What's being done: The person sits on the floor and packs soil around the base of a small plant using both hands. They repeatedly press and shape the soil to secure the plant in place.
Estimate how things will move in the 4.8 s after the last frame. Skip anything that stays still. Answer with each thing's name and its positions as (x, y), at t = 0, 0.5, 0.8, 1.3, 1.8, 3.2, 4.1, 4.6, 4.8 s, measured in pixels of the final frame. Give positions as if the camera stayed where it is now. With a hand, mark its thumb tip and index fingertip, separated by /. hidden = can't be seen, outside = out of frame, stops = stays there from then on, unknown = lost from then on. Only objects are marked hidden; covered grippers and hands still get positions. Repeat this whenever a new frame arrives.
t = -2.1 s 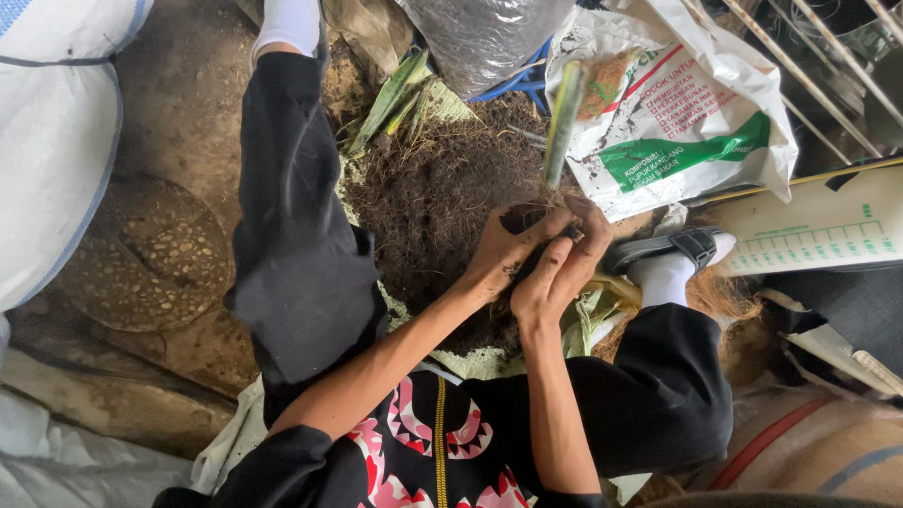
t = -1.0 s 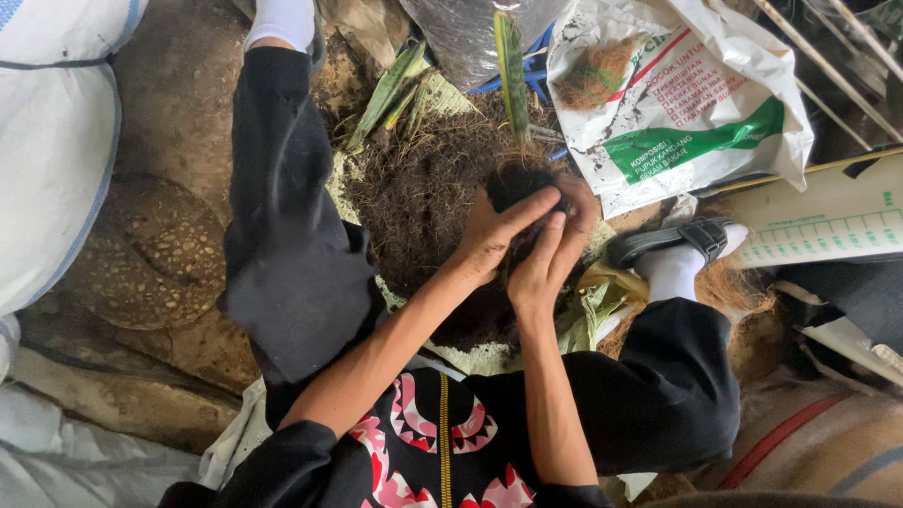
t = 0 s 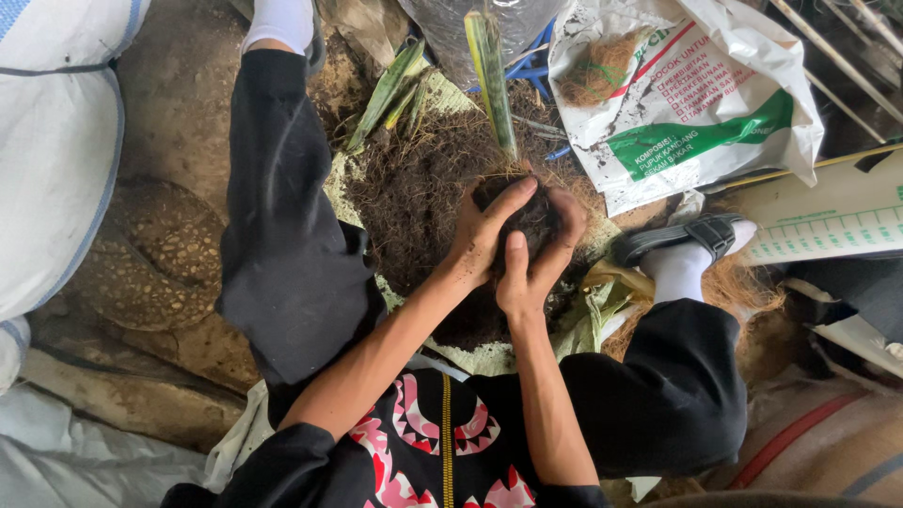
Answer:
snake plant with soil root ball: (516, 206) (520, 201) (517, 196) (525, 200) (518, 212) (496, 212) (517, 221) (512, 220) (510, 219)
left hand: (525, 189)/(528, 190) (531, 208)/(532, 186) (534, 206)/(537, 196) (539, 190)/(532, 187) (544, 209)/(527, 215) (491, 168)/(515, 179) (534, 199)/(533, 203) (527, 192)/(530, 195) (503, 173)/(528, 200)
right hand: (515, 234)/(558, 196) (548, 226)/(557, 178) (559, 220)/(564, 178) (575, 194)/(536, 186) (569, 209)/(558, 188) (530, 237)/(530, 222) (536, 248)/(542, 222) (535, 250)/(538, 234) (540, 234)/(550, 198)

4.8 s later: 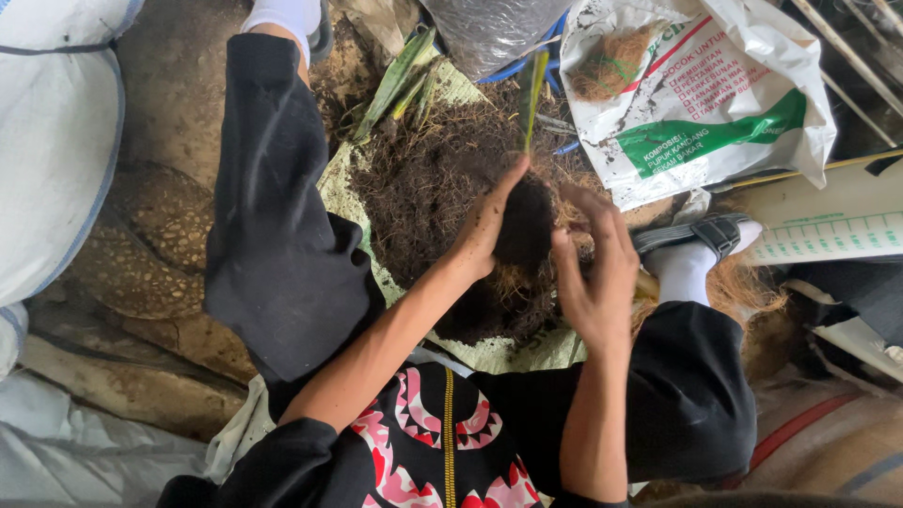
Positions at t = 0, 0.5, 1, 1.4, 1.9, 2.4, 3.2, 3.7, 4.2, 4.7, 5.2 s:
snake plant with soil root ball: (525, 212) (513, 194) (532, 192) (538, 218) (535, 221) (547, 226) (506, 210) (491, 197) (503, 211) (533, 227) (527, 224)
left hand: (519, 165)/(544, 193) (540, 197)/(532, 201) (543, 191)/(550, 210) (525, 167)/(529, 162) (536, 176)/(551, 199) (571, 214)/(568, 225) (522, 171)/(522, 170) (501, 164)/(504, 152) (517, 167)/(525, 174) (537, 184)/(549, 190) (542, 199)/(544, 189)
right hand: (559, 228)/(571, 191) (522, 210)/(544, 164) (533, 205)/(553, 161) (647, 195)/(624, 149) (653, 214)/(619, 163) (594, 201)/(620, 165) (555, 196)/(573, 187) (458, 277)/(474, 244) (542, 236)/(554, 218) (556, 245)/(562, 220) (552, 239)/(556, 219)

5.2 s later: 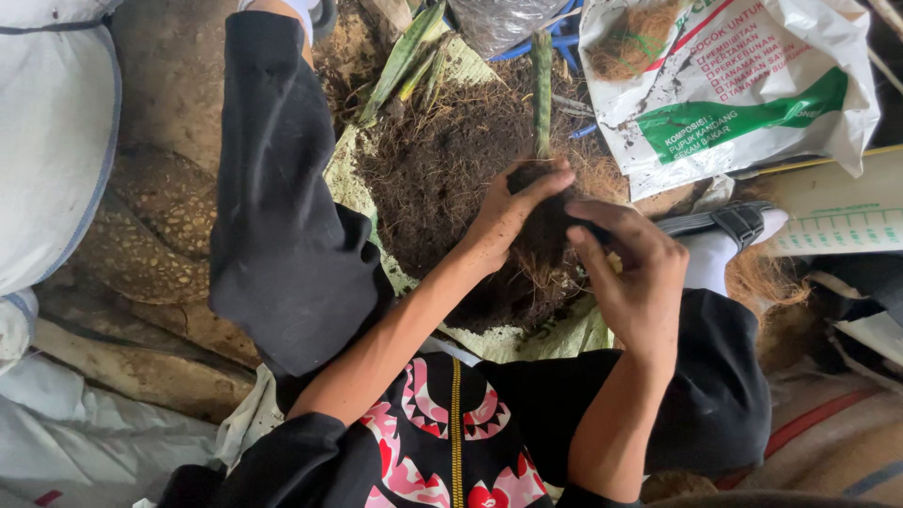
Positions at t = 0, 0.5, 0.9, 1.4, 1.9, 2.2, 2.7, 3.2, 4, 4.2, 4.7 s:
snake plant with soil root ball: (545, 209) (539, 194) (536, 169) (537, 196) (551, 207) (559, 208) (561, 213) (557, 205) (554, 189) (548, 211) (511, 175)
left hand: (562, 182)/(563, 172) (520, 160)/(552, 153) (558, 188)/(547, 137) (544, 164)/(553, 159) (557, 161)/(577, 173) (550, 168)/(574, 173) (592, 229)/(590, 225) (585, 212)/(583, 213) (591, 201)/(556, 175) (579, 206)/(558, 190) (510, 136)/(516, 141)
right hand: (573, 224)/(578, 203) (516, 218)/(509, 202) (459, 259)/(464, 243) (573, 232)/(586, 223) (584, 245)/(588, 218) (613, 217)/(615, 187) (607, 227)/(612, 184) (608, 200)/(606, 167) (607, 190)/(557, 203) (582, 199)/(575, 174) (607, 176)/(571, 146)

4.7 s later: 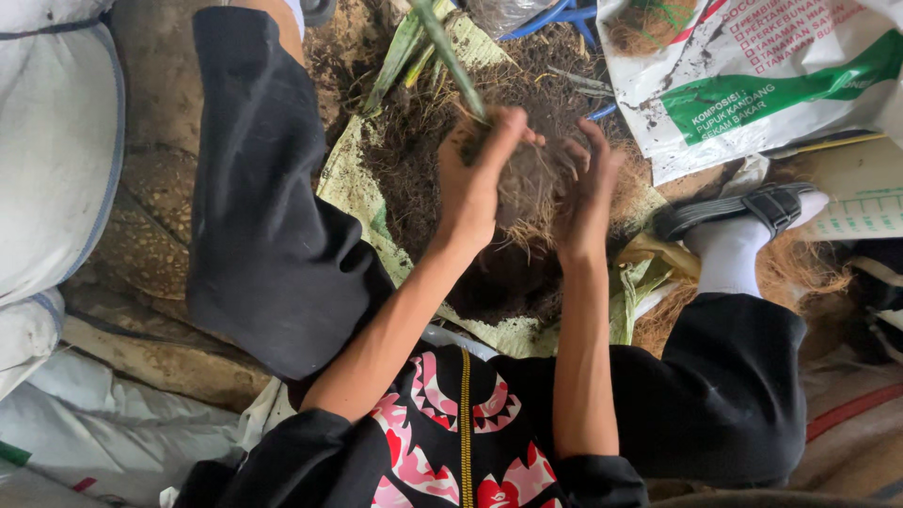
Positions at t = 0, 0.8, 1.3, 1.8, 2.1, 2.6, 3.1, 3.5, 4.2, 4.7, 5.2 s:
snake plant with soil root ball: (514, 167) (549, 168) (549, 203) (580, 212) (566, 211) (576, 209) (570, 191) (567, 178) (559, 175) (538, 176) (536, 172)
left hand: (512, 125)/(520, 129) (530, 135)/(562, 139) (550, 167)/(593, 167) (585, 188)/(601, 190) (558, 170)/(594, 193) (570, 177)/(587, 162) (588, 208)/(589, 156) (583, 227)/(581, 139) (527, 160)/(553, 129) (572, 187)/(564, 178) (498, 136)/(510, 123)
right hand: (624, 163)/(586, 129) (459, 282)/(465, 240) (562, 209)/(570, 187) (580, 266)/(587, 218) (580, 259)/(587, 220) (585, 247)/(592, 219) (594, 222)/(604, 194) (610, 201)/(629, 154) (636, 197)/(617, 131) (591, 190)/(578, 147) (657, 177)/(609, 132)

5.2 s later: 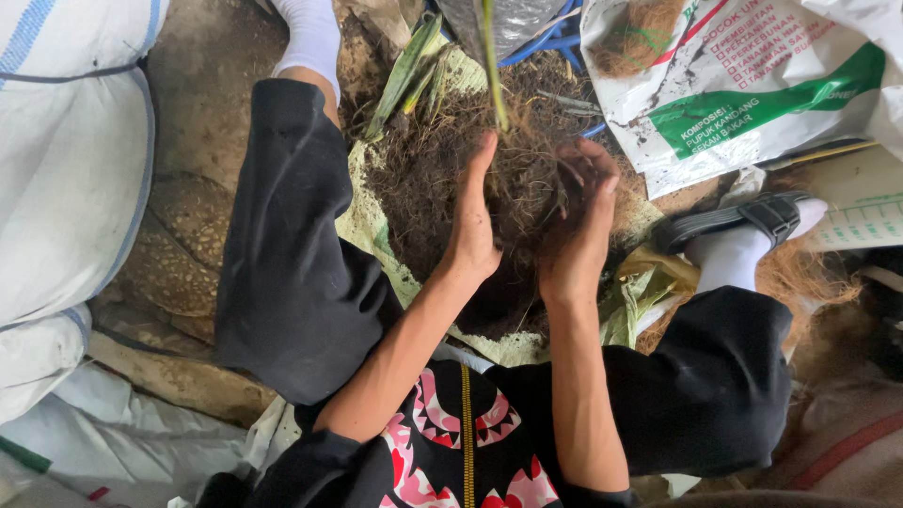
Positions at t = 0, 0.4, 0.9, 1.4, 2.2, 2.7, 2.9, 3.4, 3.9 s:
snake plant with soil root ball: (519, 181) (502, 179) (517, 187) (544, 184) (541, 202) (498, 163) (494, 167) (510, 192) (555, 215)
left hand: (482, 149)/(496, 137) (532, 171)/(528, 191) (547, 192)/(544, 205) (545, 174)/(544, 156) (574, 196)/(561, 191) (531, 166)/(518, 147) (518, 153)/(513, 146) (540, 184)/(531, 172) (565, 177)/(561, 197)
right hand: (625, 180)/(584, 142) (526, 217)/(530, 155) (558, 210)/(553, 161) (597, 168)/(564, 142) (606, 178)/(552, 204) (564, 225)/(606, 218) (476, 264)/(536, 253) (517, 269)/(537, 255) (583, 262)/(604, 215)

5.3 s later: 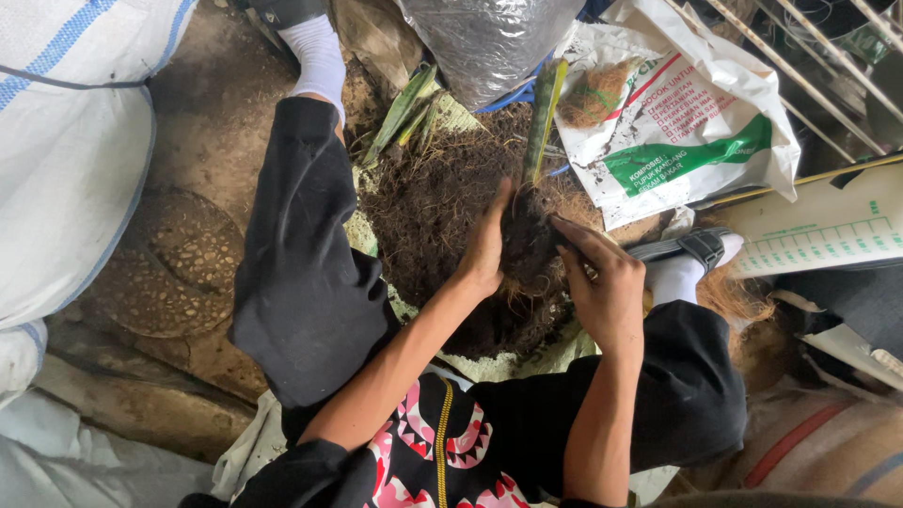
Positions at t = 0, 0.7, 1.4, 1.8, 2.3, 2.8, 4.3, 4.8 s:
snake plant with soil root ball: (529, 226) (540, 227) (529, 223) (539, 236) (523, 229) (526, 221) (448, 192) (467, 198)
left hand: (504, 188)/(527, 214) (548, 238)/(558, 204) (549, 225)/(556, 229) (515, 204)/(528, 188) (542, 231)/(542, 234) (549, 209)/(528, 222) (453, 176)/(447, 163) (444, 176)/(460, 165)
right hand: (561, 248)/(559, 217) (583, 242)/(588, 216) (544, 234)/(564, 194) (596, 229)/(589, 181) (571, 232)/(562, 186) (586, 204)/(531, 206) (498, 237)/(488, 186) (476, 255)/(485, 244)

